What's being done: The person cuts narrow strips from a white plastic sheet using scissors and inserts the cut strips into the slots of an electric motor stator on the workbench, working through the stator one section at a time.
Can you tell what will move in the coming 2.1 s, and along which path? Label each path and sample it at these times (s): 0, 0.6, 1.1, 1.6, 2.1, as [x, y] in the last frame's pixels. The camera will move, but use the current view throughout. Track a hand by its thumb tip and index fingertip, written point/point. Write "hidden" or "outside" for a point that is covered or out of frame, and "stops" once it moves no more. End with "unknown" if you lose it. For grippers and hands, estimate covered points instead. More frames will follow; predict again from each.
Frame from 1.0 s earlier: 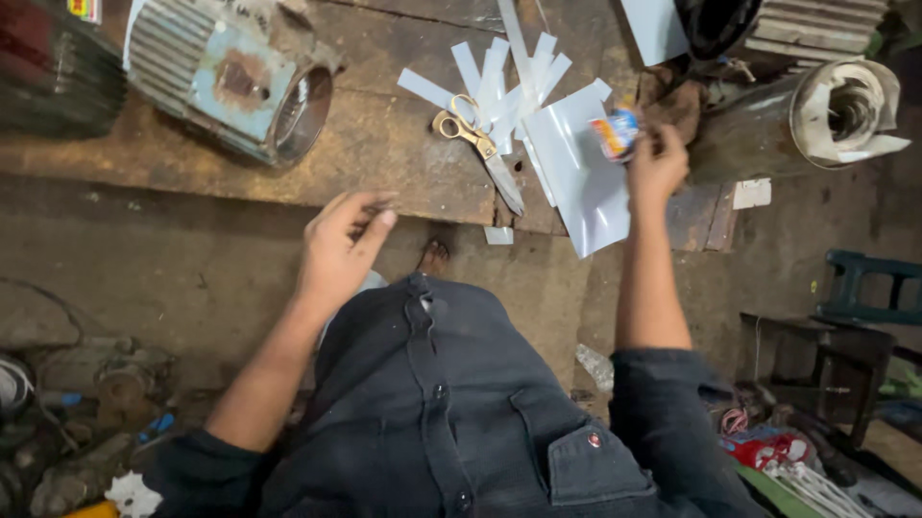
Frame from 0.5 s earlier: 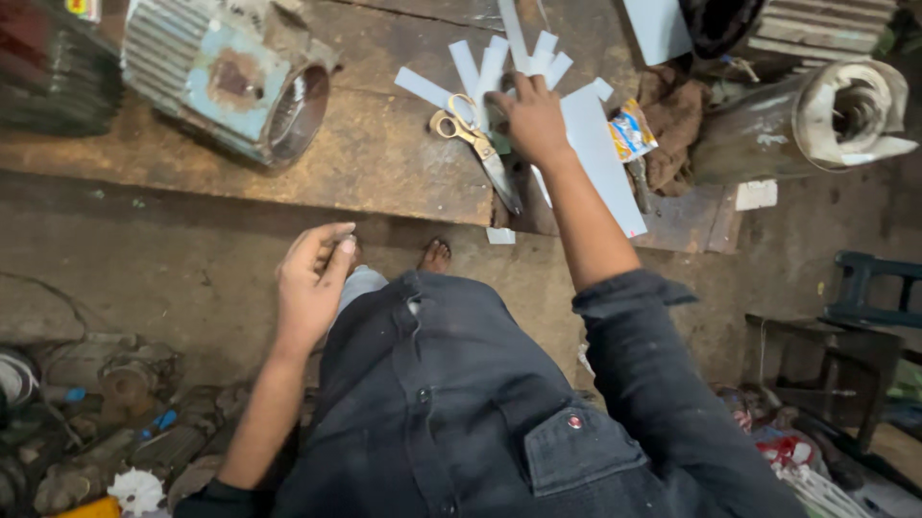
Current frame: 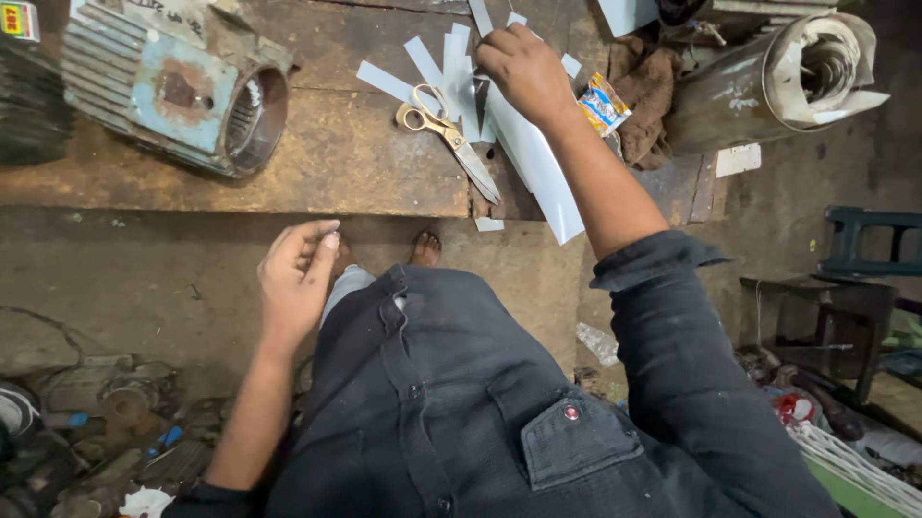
narrow white plastic strip: [480, 101] [387, 196] [367, 249] [352, 231] [311, 192]
left hand: [331, 239]/[331, 225] [390, 200]/[386, 178] [366, 208]/[369, 195] [342, 208]/[335, 192] [313, 219]/[304, 190]
right hand: [488, 68]/[489, 62] [412, 200]/[412, 180] [393, 236]/[387, 215] [367, 203]/[366, 193] [330, 212]/[335, 201]

